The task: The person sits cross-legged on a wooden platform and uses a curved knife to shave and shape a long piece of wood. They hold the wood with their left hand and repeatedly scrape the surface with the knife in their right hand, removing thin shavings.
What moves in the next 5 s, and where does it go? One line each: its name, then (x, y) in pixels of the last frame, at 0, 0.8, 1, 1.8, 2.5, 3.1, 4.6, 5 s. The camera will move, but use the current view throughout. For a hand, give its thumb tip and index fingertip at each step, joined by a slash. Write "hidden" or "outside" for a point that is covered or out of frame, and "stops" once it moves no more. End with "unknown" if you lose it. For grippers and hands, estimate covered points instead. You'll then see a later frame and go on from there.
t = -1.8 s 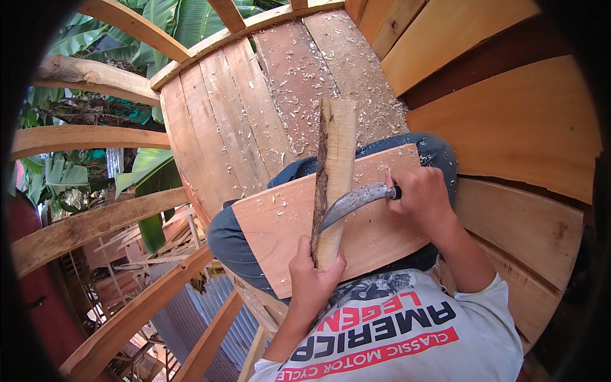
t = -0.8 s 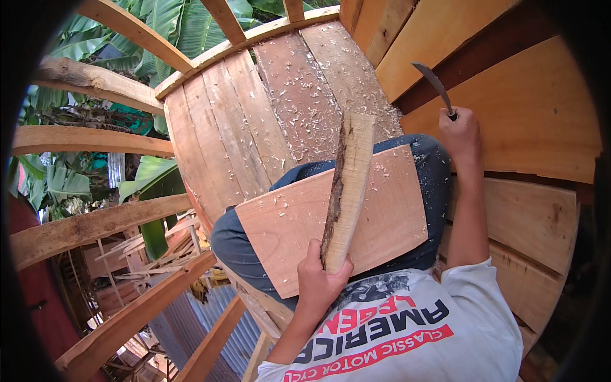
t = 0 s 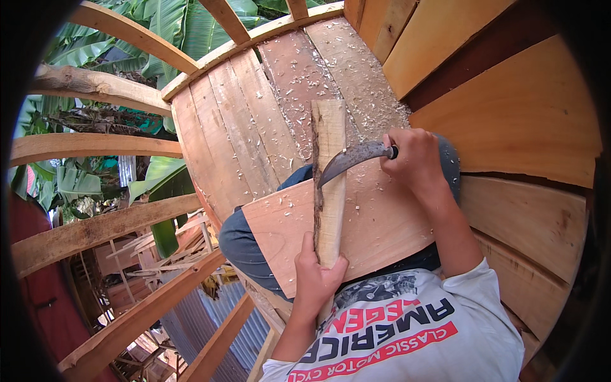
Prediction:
curved knife with black handle: (365, 152) (385, 115) (346, 196) (337, 190) (350, 154) (319, 164) (391, 119) (374, 154)
right hand: (387, 148)/(388, 144) (394, 132)/(405, 138) (355, 204)/(378, 191) (347, 202)/(373, 192) (360, 173)/(382, 168) (358, 167)/(378, 161) (390, 139)/(427, 144) (376, 168)/(417, 160)

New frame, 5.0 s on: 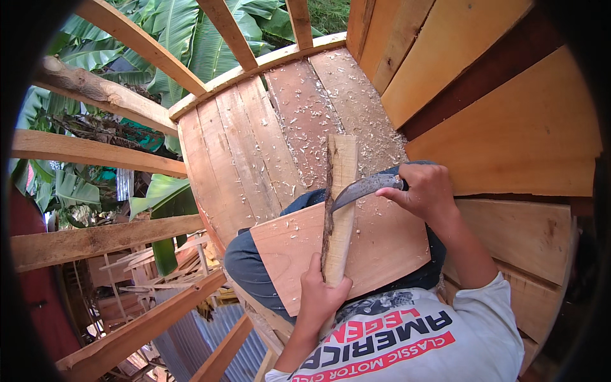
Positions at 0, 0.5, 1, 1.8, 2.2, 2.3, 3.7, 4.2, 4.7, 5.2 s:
long wooden slat: (340, 218) (340, 217) (337, 223) (312, 225) (324, 225) (328, 222) (312, 221) (317, 227) (321, 238) (335, 235)
curved knife with black handle: (374, 182) (375, 173) (355, 201) (335, 240) (356, 225) (357, 225) (363, 220) (361, 227) (391, 193) (368, 198)
left hand: (343, 276)/(332, 264) (346, 273)/(331, 260) (342, 279)/(329, 268) (325, 289)/(323, 268) (333, 294)/(332, 272) (336, 295)/(336, 273) (323, 295)/(332, 278) (317, 306)/(327, 297) (324, 310)/(333, 296) (339, 297)/(352, 293)
right hand: (376, 195)/(413, 187) (381, 175)/(415, 172) (362, 212)/(387, 206) (351, 246)/(357, 239) (367, 234)/(377, 231) (365, 234)/(377, 231) (369, 234)/(390, 228) (365, 237)/(400, 219) (400, 204)/(410, 202) (354, 231)/(354, 235)

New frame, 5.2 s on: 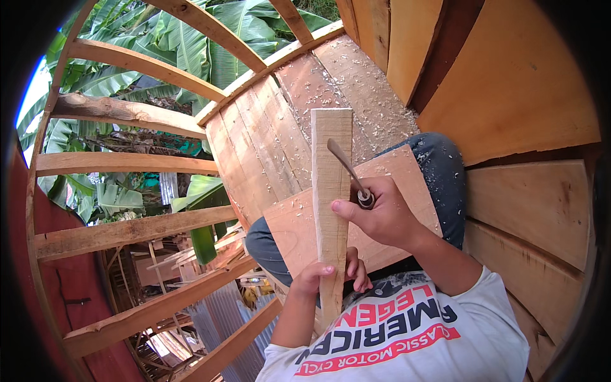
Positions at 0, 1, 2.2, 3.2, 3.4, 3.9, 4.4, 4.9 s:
long wooden slat: (331, 210) (360, 192) (356, 191) (357, 192) (363, 193) (353, 197) (357, 192) (362, 191)
curved knife with black handle: (350, 172) (383, 211) (402, 180) (385, 193) (415, 138) (371, 200) (374, 196) (396, 170)
left hand: (333, 270)/(352, 268) (371, 249)/(355, 231) (365, 246)/(351, 236) (367, 244)/(353, 234) (368, 249)/(352, 241) (366, 245)/(352, 235) (368, 246)/(353, 237) (369, 245)/(355, 240)
right hand: (336, 203)/(342, 208) (389, 221)/(418, 213) (405, 194)/(433, 193) (391, 202)/(419, 198) (420, 161)/(443, 172) (383, 204)/(410, 202) (389, 190)/(416, 190) (398, 188)/(414, 189)

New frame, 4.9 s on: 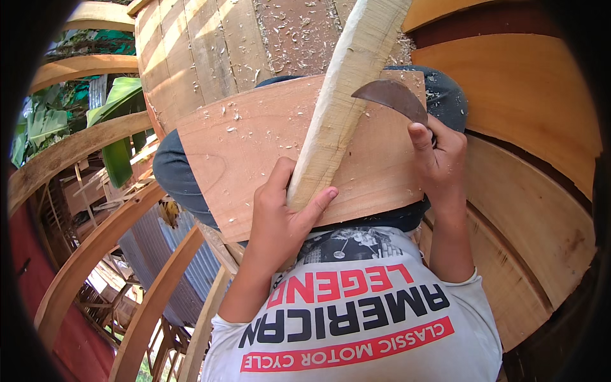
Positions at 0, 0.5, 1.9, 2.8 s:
long wooden slat: (337, 110) (344, 109) (345, 129) (319, 128)
curved knife with black handle: (398, 98) (356, 116) (366, 103) (385, 85)
left hand: (331, 190)/(311, 178) (320, 187)/(310, 189) (321, 199)/(312, 200) (302, 217)/(296, 191)
right hand: (401, 124)/(411, 131) (369, 138)/(391, 142) (379, 120)/(408, 122) (390, 118)/(409, 124)

